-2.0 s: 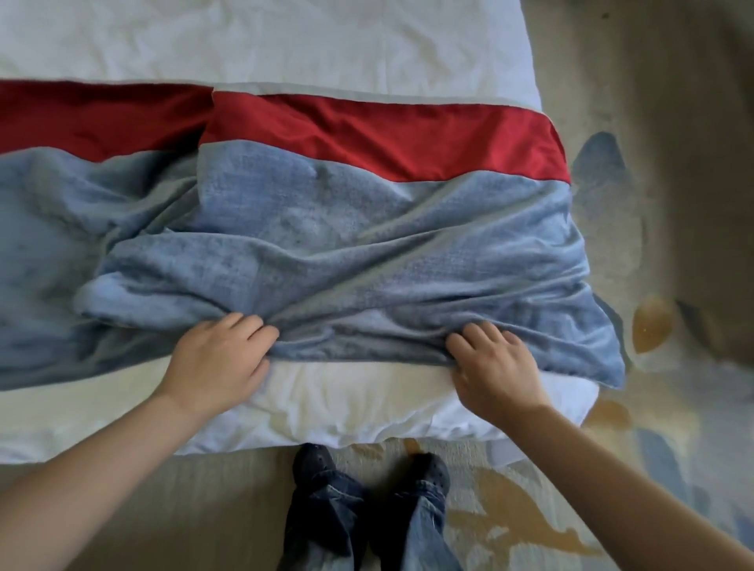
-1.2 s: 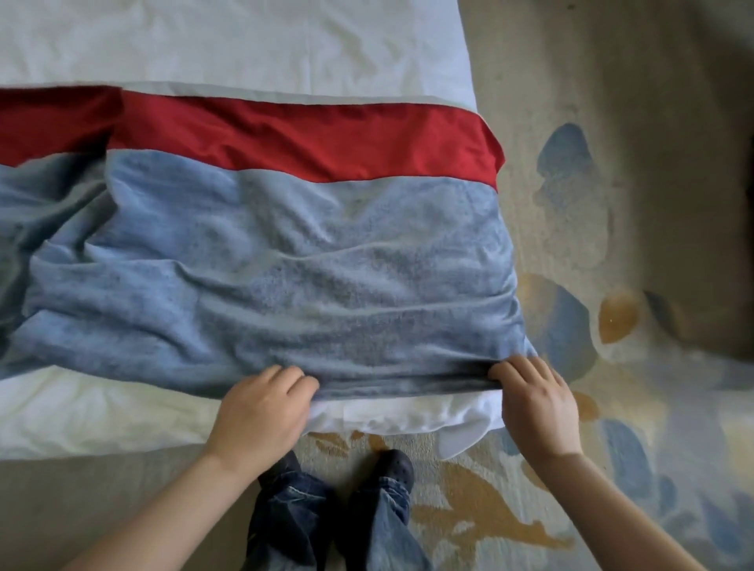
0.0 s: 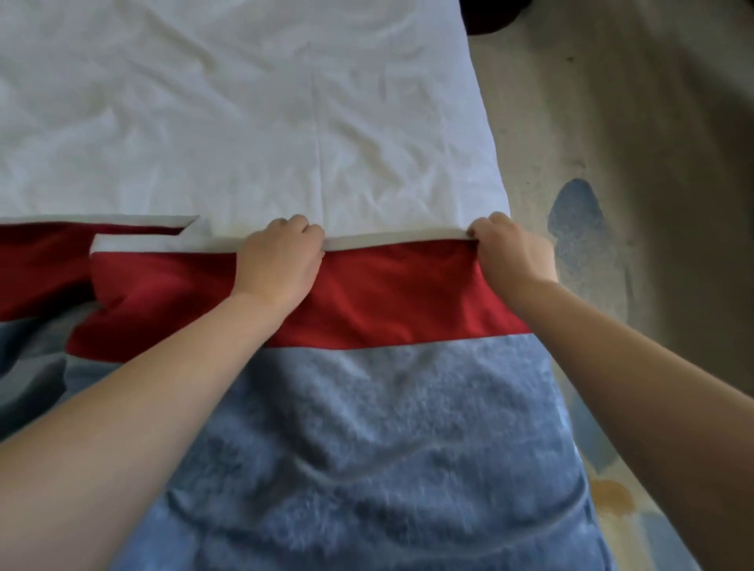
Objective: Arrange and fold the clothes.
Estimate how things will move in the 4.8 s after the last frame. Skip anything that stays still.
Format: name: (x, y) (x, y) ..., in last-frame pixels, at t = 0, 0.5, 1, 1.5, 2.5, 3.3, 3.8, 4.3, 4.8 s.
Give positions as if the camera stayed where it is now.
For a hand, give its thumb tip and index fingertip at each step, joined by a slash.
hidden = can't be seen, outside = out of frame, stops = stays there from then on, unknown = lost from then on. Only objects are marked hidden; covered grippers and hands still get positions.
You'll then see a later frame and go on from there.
blue-gray bed runner with red stripe: (330, 394) (334, 367) (355, 364) (383, 360) (286, 368) (133, 382) outside outside outside
left hand: (315, 245)/(306, 242) (287, 204)/(293, 203) (332, 212)/(327, 200) (406, 192)/(401, 193) (201, 219)/(189, 217) (99, 203)/(109, 220) outside outside outside
right hand: (496, 238)/(482, 233) (473, 193)/(460, 196) (505, 208)/(494, 205) (518, 188)/(504, 188) (337, 204)/(334, 199) (208, 194)/(195, 179) outside outside outside

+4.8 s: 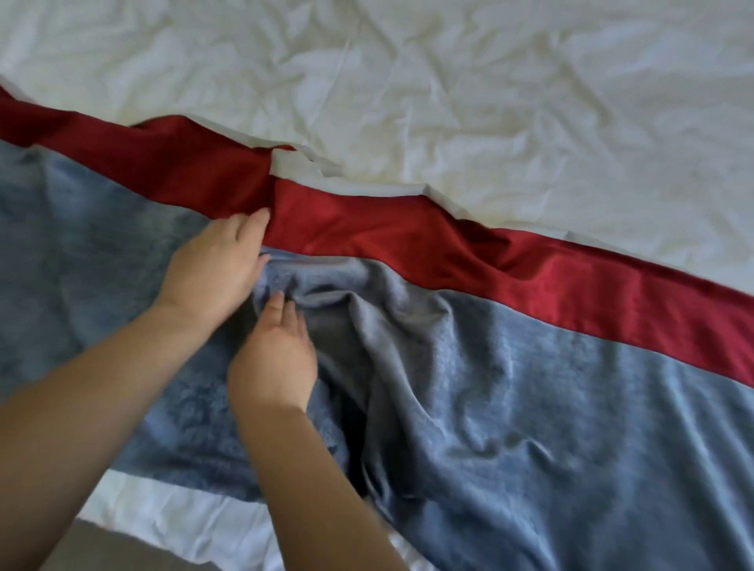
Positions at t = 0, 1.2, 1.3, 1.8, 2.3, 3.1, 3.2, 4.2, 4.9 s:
blue-gray bed runner with red stripe: (371, 336) (203, 296) (204, 291) (112, 250) (101, 250) (202, 288) (172, 284) (349, 292) (410, 294)
left hand: (252, 259)/(254, 221) (124, 262)/(173, 246) (106, 271)/(117, 222) (68, 272)/(87, 271) outside outside (43, 222)/(71, 188) (225, 129)/(242, 125) (391, 169)/(397, 174)
right hand: (262, 340)/(285, 292) (70, 330)/(105, 271) (81, 335)/(116, 271) (130, 297)/(121, 290) outside/(1, 255) (73, 231)/(77, 205) (193, 212)/(195, 182) (401, 187)/(401, 179) (474, 194)/(483, 196)

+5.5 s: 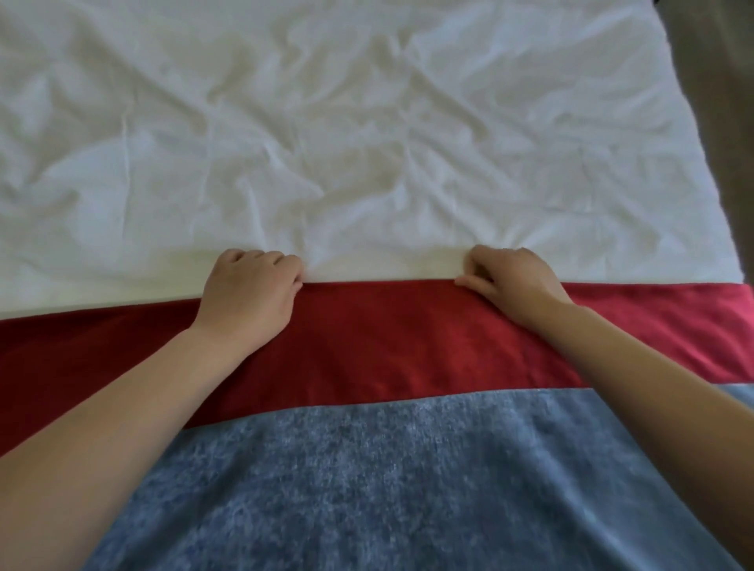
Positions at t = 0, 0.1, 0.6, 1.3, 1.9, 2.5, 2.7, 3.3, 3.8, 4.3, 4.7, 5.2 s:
blue-gray bed runner with red stripe: (365, 424) (363, 422) (376, 426) (273, 462) outside outside outside outside outside outside outside (278, 486)
left hand: (295, 276)/(293, 283) (304, 282)/(301, 284) (358, 272)/(347, 278) (206, 287)/(197, 275) (121, 560)/(115, 512) outside outside outside outside outside outside (240, 331)/(246, 311)
right hand: (457, 275)/(480, 279) (479, 279)/(495, 277) (532, 274)/(525, 275) (322, 277)/(321, 264) (249, 510)/(263, 446) outside outside outside outside outside (311, 543)/(315, 543) (357, 317)/(354, 299)

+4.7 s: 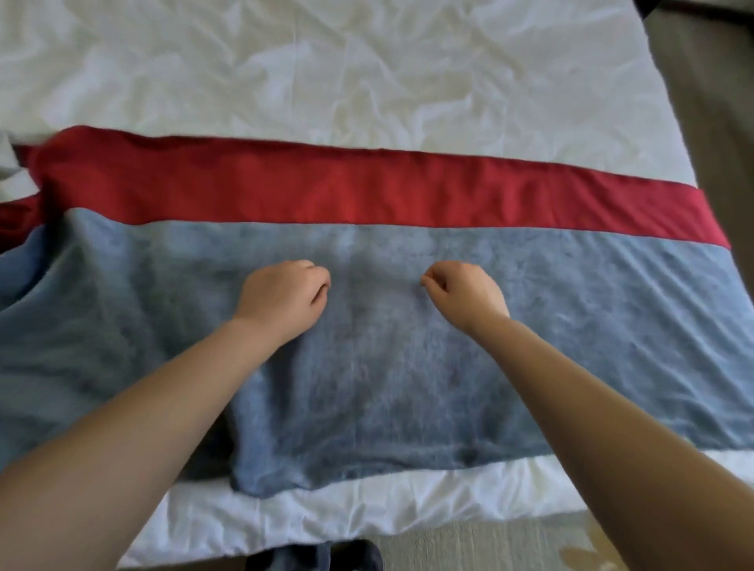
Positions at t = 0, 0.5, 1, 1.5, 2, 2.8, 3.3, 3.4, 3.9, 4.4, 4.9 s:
blue-gray bed runner with red stripe: (359, 300) (389, 280) (413, 273) (416, 275) (417, 280) (431, 291) (428, 296) (428, 296) (428, 296) (311, 286) (211, 283)
left hand: (318, 283)/(322, 286) (372, 169)/(373, 160) (361, 165)/(364, 167) (365, 151)/(360, 146) (358, 147)/(351, 147) (359, 145)/(352, 144) (413, 149)/(388, 120) (424, 160)/(398, 130) (379, 389)/(357, 353) (198, 503)/(191, 438) outside/(34, 414)
right hand: (432, 276)/(429, 288) (445, 171)/(440, 164) (454, 159)/(440, 160) (460, 169)/(460, 160) (470, 157)/(472, 156) (532, 157)/(532, 163) (470, 160)/(477, 133) (452, 170)/(460, 141) (395, 384)/(409, 356) (311, 486)/(327, 432) (92, 493)/(104, 452)

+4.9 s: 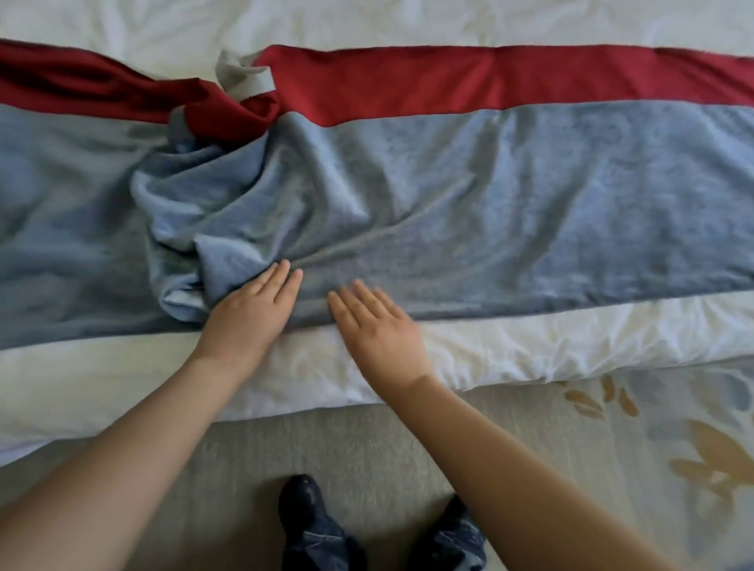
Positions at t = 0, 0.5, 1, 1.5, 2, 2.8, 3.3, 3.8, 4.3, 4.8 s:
blue-gray bed runner with red stripe: (365, 194) (322, 197) (246, 203) (169, 219) (155, 221) (170, 230) (276, 250) (272, 242) (222, 242) (251, 242)
left hand: (255, 319)/(281, 281) (244, 344)/(277, 296) (124, 336)/(133, 288) outside outside outside (108, 114)/(143, 100) (125, 80)/(138, 85) outside (118, 81)/(115, 74)
right hand: (360, 324)/(347, 304) (328, 331)/(323, 314) (144, 303)/(148, 289) (50, 353)/(20, 351) (7, 337)/outside (67, 366)/(71, 355) (309, 112)/(281, 84) (252, 74)/(233, 70) (262, 73)/(254, 67) (264, 84)/(257, 81)

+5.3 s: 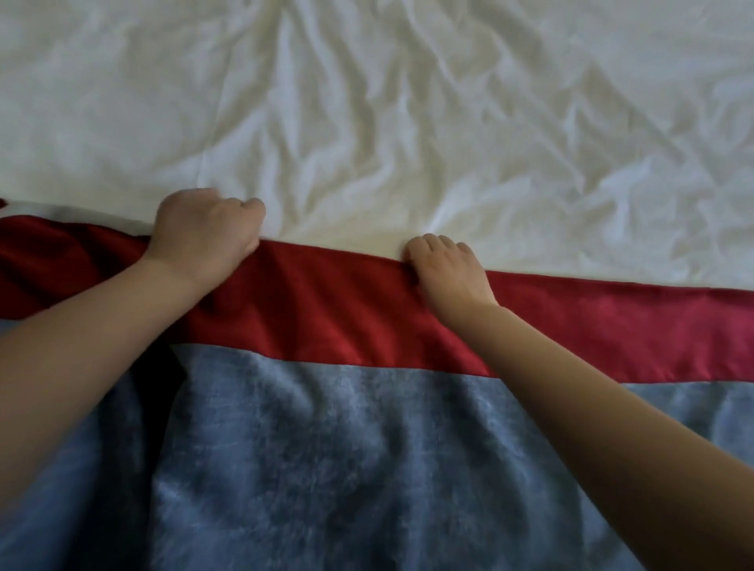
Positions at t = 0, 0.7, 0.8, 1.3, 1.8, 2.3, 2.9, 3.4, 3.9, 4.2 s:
blue-gray bed runner with red stripe: (353, 400) (424, 393) (421, 391) (383, 395) (354, 384) (313, 373) (284, 367) (270, 373) (282, 392) (282, 392)
left hand: (234, 229)/(226, 232) (388, 269)/(405, 265) (401, 262)/(406, 260) (310, 249)/(296, 249) (282, 236)/(267, 232) (239, 220)/(209, 225) (160, 202)/(146, 203) (55, 202)/(74, 199) (113, 363)/(103, 303) (134, 532)/(117, 451)
right hand: (429, 264)/(416, 255) (529, 261)/(528, 267) (522, 260)/(523, 263) (396, 266)/(394, 248) (375, 248)/(372, 238) (319, 233)/(326, 229) (265, 231)/(266, 219) (251, 215)/(256, 212) (217, 334)/(230, 278) (190, 518)/(209, 439)

